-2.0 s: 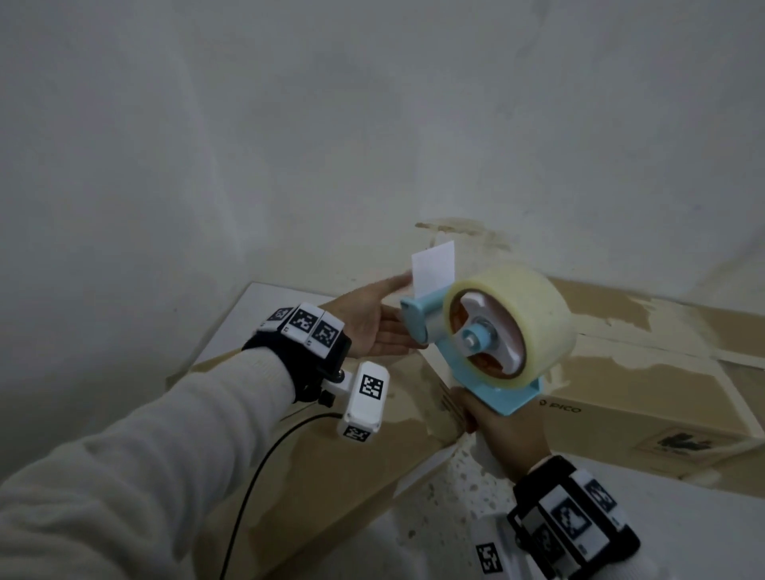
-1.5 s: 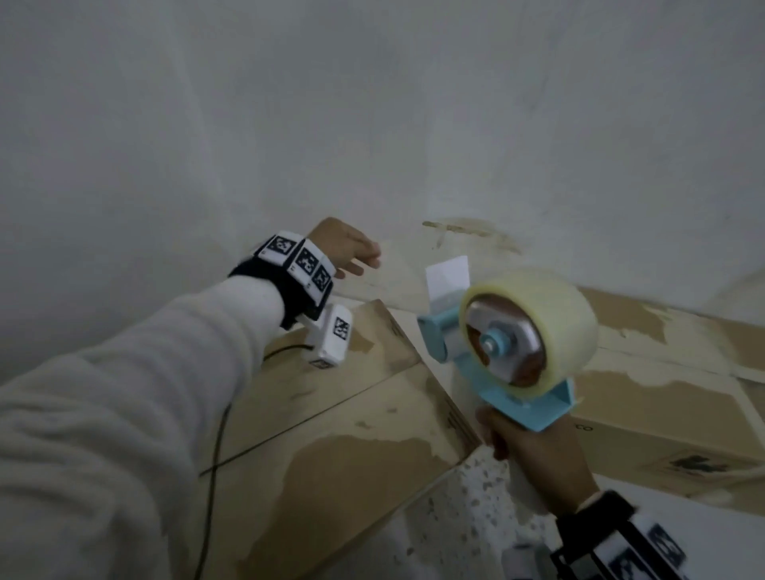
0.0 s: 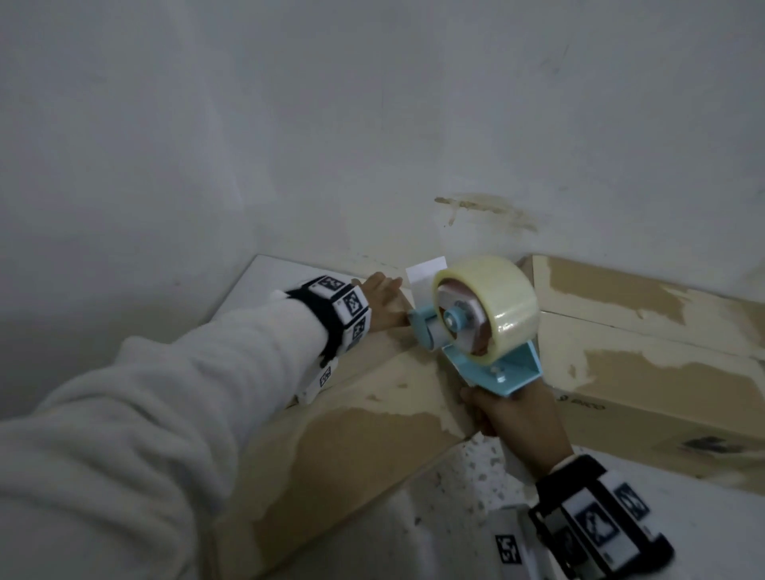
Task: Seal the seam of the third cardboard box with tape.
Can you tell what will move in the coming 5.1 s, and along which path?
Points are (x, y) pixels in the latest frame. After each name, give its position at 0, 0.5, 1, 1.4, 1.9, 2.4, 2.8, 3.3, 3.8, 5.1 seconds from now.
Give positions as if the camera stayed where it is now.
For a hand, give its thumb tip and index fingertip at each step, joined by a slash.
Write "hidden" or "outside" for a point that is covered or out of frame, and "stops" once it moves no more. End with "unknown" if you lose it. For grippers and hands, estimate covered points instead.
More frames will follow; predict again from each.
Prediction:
light blue tape dispenser with clear tape roll: (471, 326) (567, 461) (607, 508) (682, 543) (664, 562) (609, 515) (641, 513) (624, 509) (638, 535) outside
worn cardboard box with white label: (335, 419) (361, 405) (315, 404) (323, 418) (323, 418) (323, 418) (323, 418) (323, 418) (329, 430) (394, 414)
left hand: (413, 318)/(397, 279) (423, 327)/(395, 279) (446, 453)/(466, 369) (460, 443)/(468, 375) (479, 424)/(476, 370) (483, 422)/(475, 370) (483, 419)/(476, 383) (468, 416)/(461, 362) (508, 431)/(460, 364) (495, 452)/(454, 381)
right hand: (467, 392)/(480, 397) (548, 525)/(564, 524) (537, 527)/(546, 525) (577, 545)/(603, 555) (574, 579)/(593, 578) (542, 540)/(571, 553) (553, 548)/(578, 546) (556, 525)/(573, 530) (587, 540)/(598, 534) (566, 469)/(552, 448)

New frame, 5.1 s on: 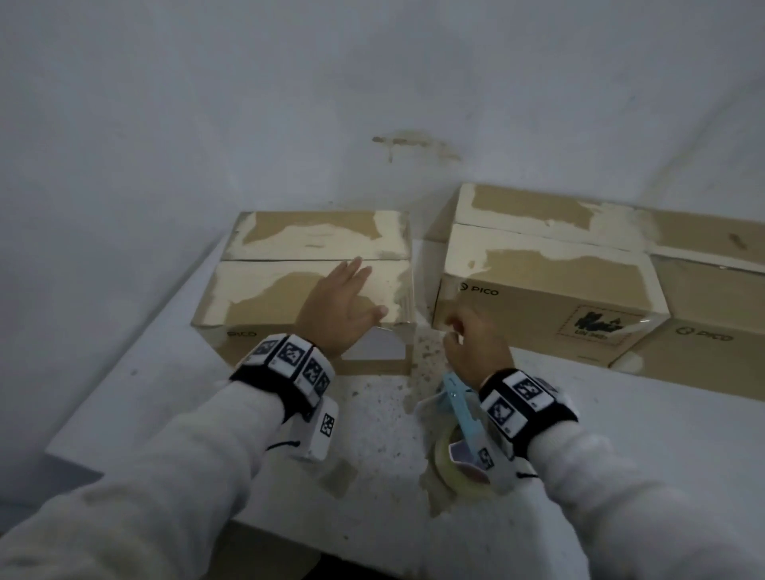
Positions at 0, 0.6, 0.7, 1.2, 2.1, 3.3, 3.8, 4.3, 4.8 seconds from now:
worn cardboard box with white label: (311, 285) (311, 283) (309, 283) (293, 302) (300, 293) (306, 294) (304, 294) (287, 289) (299, 269)
left hand: (382, 307)/(362, 264) (247, 296)/(222, 276) (243, 297)/(216, 274) (212, 302)/(206, 282) (236, 261)/(225, 233) (237, 228)/(236, 231) (236, 233)/(239, 238) (218, 272)/(225, 256) (237, 252)/(237, 240)
right hand: (451, 329)/(445, 318) (390, 302)/(412, 277) (394, 298)/(416, 277) (397, 303)/(396, 285) (393, 243)/(395, 231) (394, 228)/(398, 216) (390, 228)/(398, 247) (373, 272)/(377, 263) (387, 257)/(383, 258)

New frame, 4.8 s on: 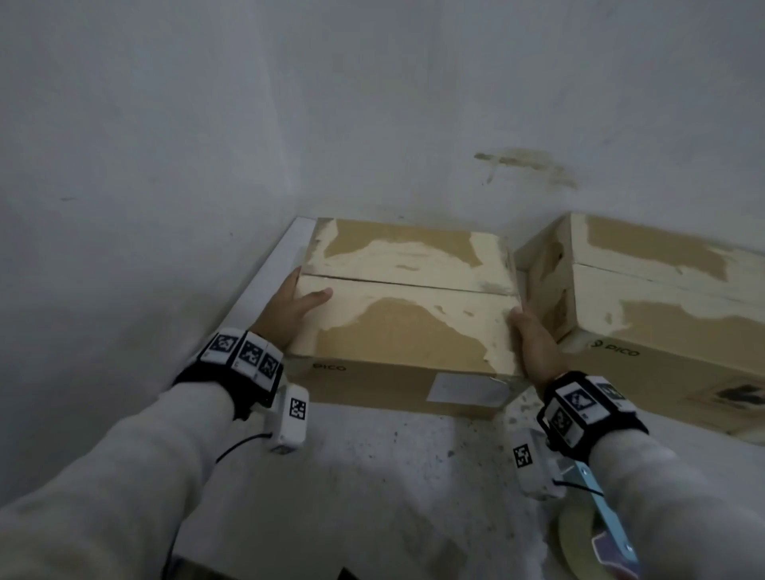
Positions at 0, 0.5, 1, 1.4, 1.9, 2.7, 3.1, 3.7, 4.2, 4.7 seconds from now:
left hand: (331, 286)/(325, 268) (298, 302)/(298, 289) (309, 351)/(307, 347) (287, 353)/(300, 348) (274, 347)/(277, 367) (273, 338)/(286, 345) (293, 331)/(291, 328) (292, 342)/(288, 318) (310, 300)/(313, 298) (427, 319)/(395, 272)
right hand: (514, 305)/(496, 301) (525, 340)/(522, 319) (510, 378)/(509, 366) (526, 379)/(512, 382) (535, 378)/(555, 400) (534, 370)/(529, 377) (535, 355)/(543, 399) (532, 354)/(530, 323) (518, 348)/(504, 313) (391, 320)/(395, 279)

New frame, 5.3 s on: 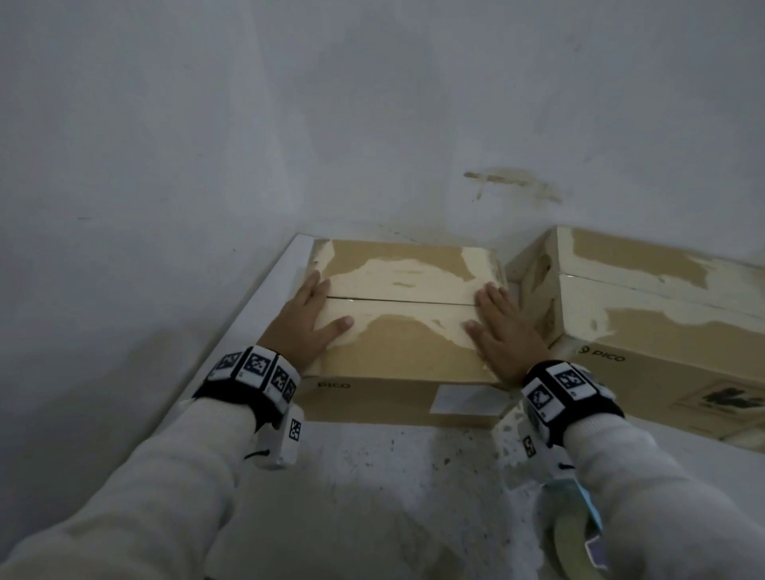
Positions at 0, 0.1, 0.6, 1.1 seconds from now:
worn cardboard box with white label: (400, 329) (400, 329) (423, 318) (448, 279)
left hand: (351, 317)/(328, 281) (351, 318)/(326, 279) (409, 380)/(389, 288) (430, 322)/(421, 249)
right hand: (466, 320)/(478, 292) (482, 318)/(481, 292) (463, 380)/(478, 308) (474, 330)/(499, 268)

